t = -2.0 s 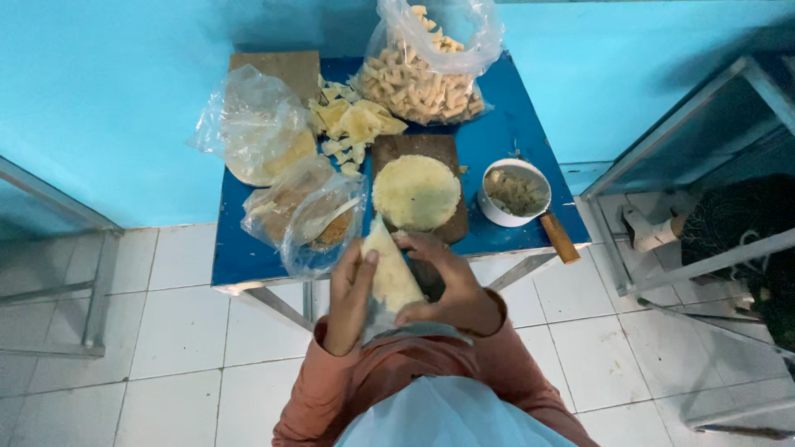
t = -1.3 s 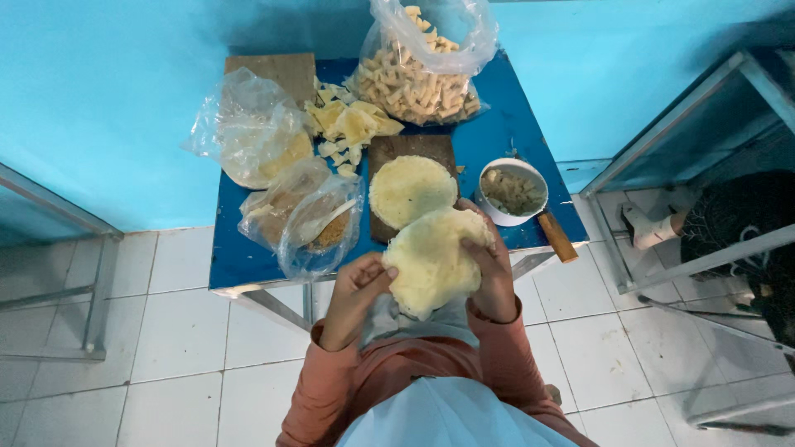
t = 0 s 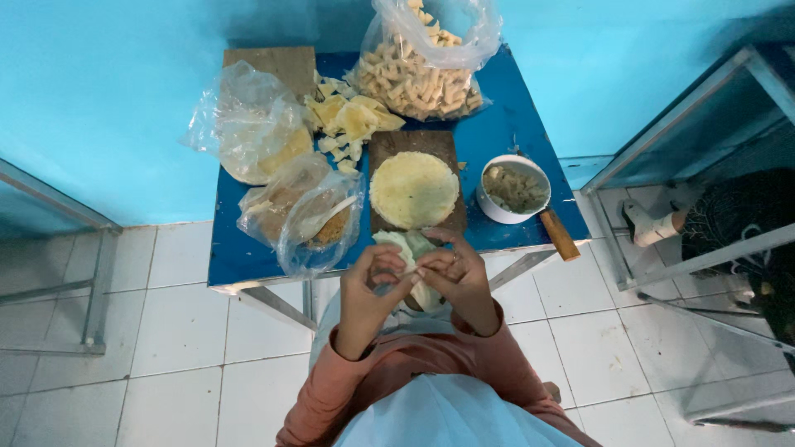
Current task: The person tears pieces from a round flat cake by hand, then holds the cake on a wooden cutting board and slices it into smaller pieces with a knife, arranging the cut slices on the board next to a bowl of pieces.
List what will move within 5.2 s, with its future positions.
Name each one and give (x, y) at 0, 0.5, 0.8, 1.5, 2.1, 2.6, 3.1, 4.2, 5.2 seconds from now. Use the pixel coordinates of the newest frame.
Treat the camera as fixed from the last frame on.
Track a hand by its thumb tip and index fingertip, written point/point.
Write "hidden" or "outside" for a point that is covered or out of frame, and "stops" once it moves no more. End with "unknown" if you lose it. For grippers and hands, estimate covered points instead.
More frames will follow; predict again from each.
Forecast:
thin round pastry sheet: (415, 263) (417, 263) (416, 266) (416, 272) (429, 266) (434, 258) (441, 258) (415, 180) (412, 184)
thin round pastry sheet: hidden hidden hidden hidden (391, 284) (383, 277) (360, 281) (305, 307) (311, 308)
left hand: (414, 279)/(400, 252) (419, 283)/(401, 252) (403, 278)/(390, 251) (403, 276)/(399, 267) (375, 261)/(370, 265) (358, 260)/(353, 267) (313, 268)/(312, 276) (276, 278)/(282, 284) (282, 276)/(288, 282)
right hand: (422, 273)/(429, 234) (421, 272)/(433, 233) (425, 268)/(438, 229) (419, 267)/(431, 228) (438, 256)/(450, 219) (444, 253)/(463, 212) (469, 247)/(487, 214) (436, 210)/(414, 182) (437, 218)/(436, 170)

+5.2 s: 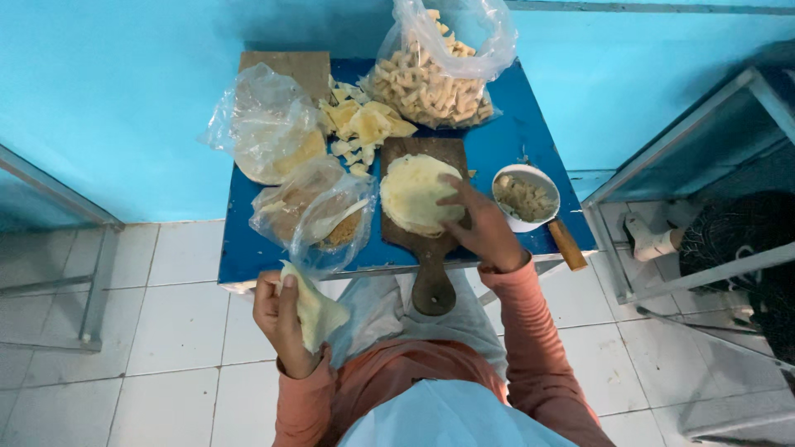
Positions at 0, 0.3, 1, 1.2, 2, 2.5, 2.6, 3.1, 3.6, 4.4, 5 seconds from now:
knife with wooden handle: (559, 231) (559, 231) (559, 231) (559, 231) (559, 231) (559, 231) (559, 231) (553, 220) (543, 200) (428, 190) (415, 180)
thin round pastry sheet: (316, 310) (324, 307) (374, 273) (389, 262) (415, 193) (419, 190) (423, 192) hidden hidden hidden hidden
left hand: (288, 277)/(294, 283) (302, 275)/(306, 281) (358, 253)/(363, 255) (375, 233)/(378, 239) (383, 179)/(386, 160) (420, 219)/(422, 196) (424, 202)/(422, 178) (440, 216)/(442, 183) (416, 205)/(408, 172) (419, 205)/(398, 171) (416, 208)/(395, 173)
right hand: (443, 225)/(443, 177) (448, 226)/(439, 194) (427, 249)/(427, 201) (420, 255)/(421, 201) (441, 163)/(433, 137) (461, 204)/(455, 165) (488, 206)/(493, 173) (542, 238)/(556, 206) (558, 241)/(551, 208) (442, 227)/(437, 194) (425, 215)/(423, 184)

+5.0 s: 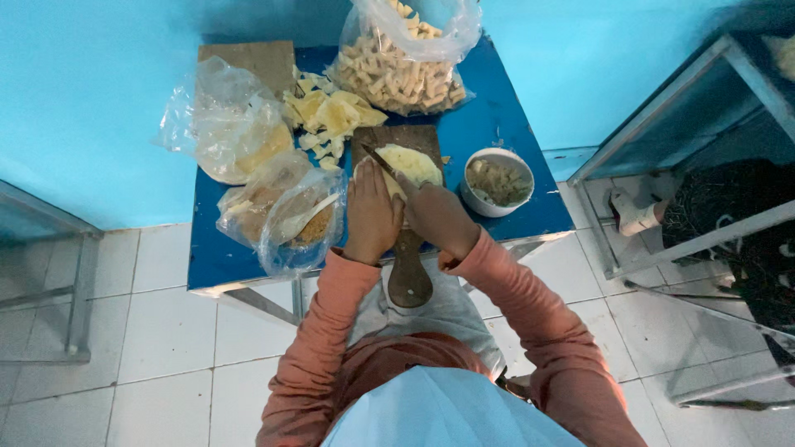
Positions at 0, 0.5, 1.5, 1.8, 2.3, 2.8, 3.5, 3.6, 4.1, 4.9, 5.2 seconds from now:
knife with wooden handle: (390, 170) (401, 184) (390, 172) (396, 179) (405, 183) (403, 182) (412, 195) (409, 193) (412, 194) (425, 211) (428, 214)
left hand: (397, 197)/(374, 163) (397, 196)/(373, 161) (399, 198)/(376, 162) (400, 197)/(377, 163) (386, 186)/(383, 136) (383, 205)/(404, 167) (382, 205)/(404, 167) (385, 206)/(405, 169) (403, 209)/(409, 160) stops
right hand: (406, 204)/(403, 173) (423, 221)/(414, 186) (406, 204)/(403, 175) (422, 216)/(412, 183) (421, 209)/(411, 177) (421, 212)/(411, 179) (427, 222)/(415, 186) (428, 227)/(416, 188) (437, 225)/(422, 193) (449, 253)/(438, 215) (451, 253)/(440, 216)

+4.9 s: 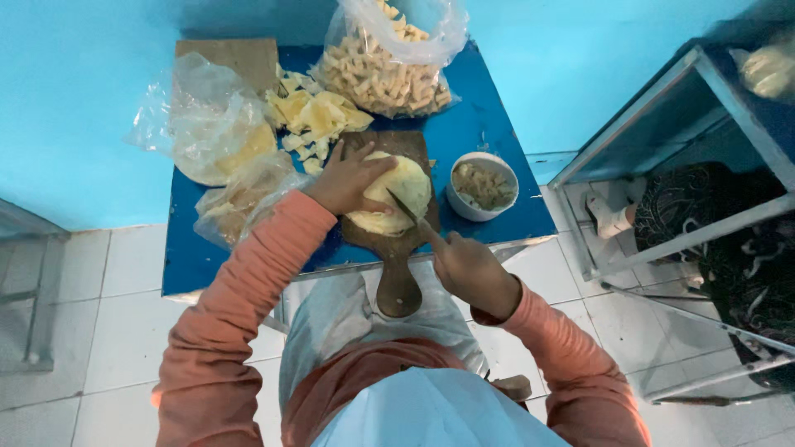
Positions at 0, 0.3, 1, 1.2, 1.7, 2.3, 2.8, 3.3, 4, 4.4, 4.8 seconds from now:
knife with wooden handle: (411, 215) (414, 217) (424, 226) (445, 228) (394, 187) (386, 182) (392, 189) (400, 196) (405, 206) (415, 221) (415, 220)
left hand: (387, 216)/(393, 162) (388, 214)/(393, 160) (389, 213)/(394, 159) (381, 195)/(376, 154) (372, 194)/(358, 166) (379, 199)/(365, 171) (380, 195)/(366, 170) (387, 201)/(367, 171) (391, 208)/(363, 174) stops
right hand: (434, 256)/(423, 218) (436, 255)/(426, 219) (460, 276)/(443, 233) (485, 277)/(472, 234) (415, 221)/(404, 183) (412, 221)/(396, 185) (414, 227)/(400, 191) (429, 237)/(415, 200) (432, 249)/(421, 212) (440, 263)/(428, 223) (444, 265)/(431, 226)

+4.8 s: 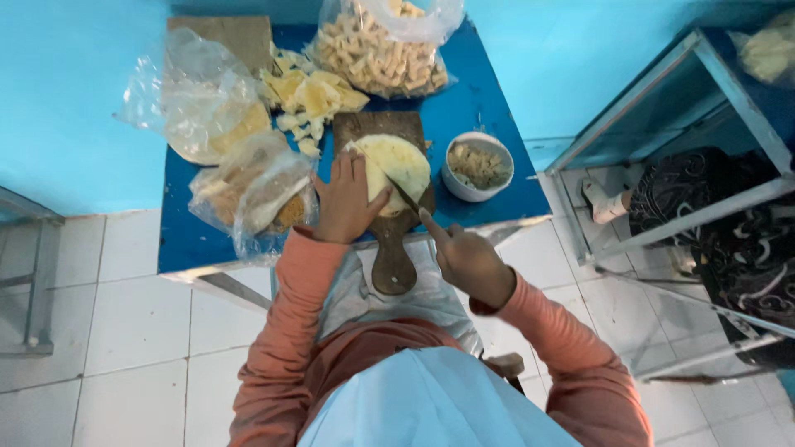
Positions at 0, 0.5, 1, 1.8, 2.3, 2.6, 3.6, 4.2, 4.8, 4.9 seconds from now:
knife with wooden handle: (411, 204) (415, 206) (409, 201) (405, 196) (406, 196) (404, 195) (513, 196) hidden hidden hidden
left hand: (389, 190)/(361, 159) (394, 207)/(389, 151) (399, 212)/(391, 154) (399, 211)/(389, 153) (399, 209)/(392, 154) (401, 211)/(390, 147) (371, 173)/(339, 158) (367, 167)/(353, 153) stops
right hand: (440, 249)/(427, 210) (445, 254)/(432, 215) (436, 251)/(425, 214) (426, 237)/(411, 197) (427, 237)/(414, 196) (431, 242)/(416, 204) (507, 204)/(523, 163) (384, 145)/(361, 126) (383, 146)/(354, 117) (380, 153)/(343, 115)

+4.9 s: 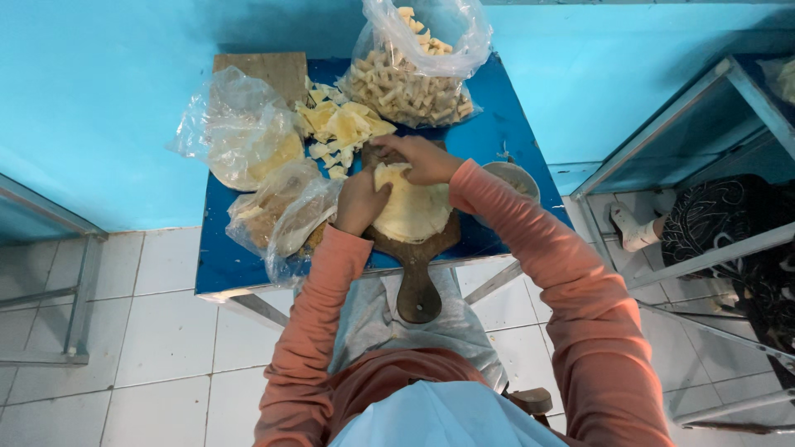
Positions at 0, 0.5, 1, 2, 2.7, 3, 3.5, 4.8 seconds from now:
knife with wooden handle: hidden hidden hidden hidden hidden (540, 229) (540, 229) (516, 215)
stack of flat pastry sheets: (410, 204) (409, 203) (388, 212) (368, 206) (375, 221) (395, 229) (406, 219) (416, 215)
half-round pastry stack: hidden hidden (428, 196) (441, 149) (373, 157) (391, 155) stops
left hand: (391, 185)/(379, 173) (393, 184)/(383, 170) (383, 193)/(372, 176) (356, 191)/(348, 170) (369, 213)/(363, 186) (386, 225)/(382, 200) (390, 214)/(382, 205) (402, 242)/(404, 212)
right hand: (404, 178)/(370, 142) (404, 186)/(363, 150) (415, 178)/(381, 141) (441, 126)/(426, 81) (396, 173)/(372, 144) (413, 238)/(395, 186) (417, 201)/(404, 165) (520, 246)/(521, 221)

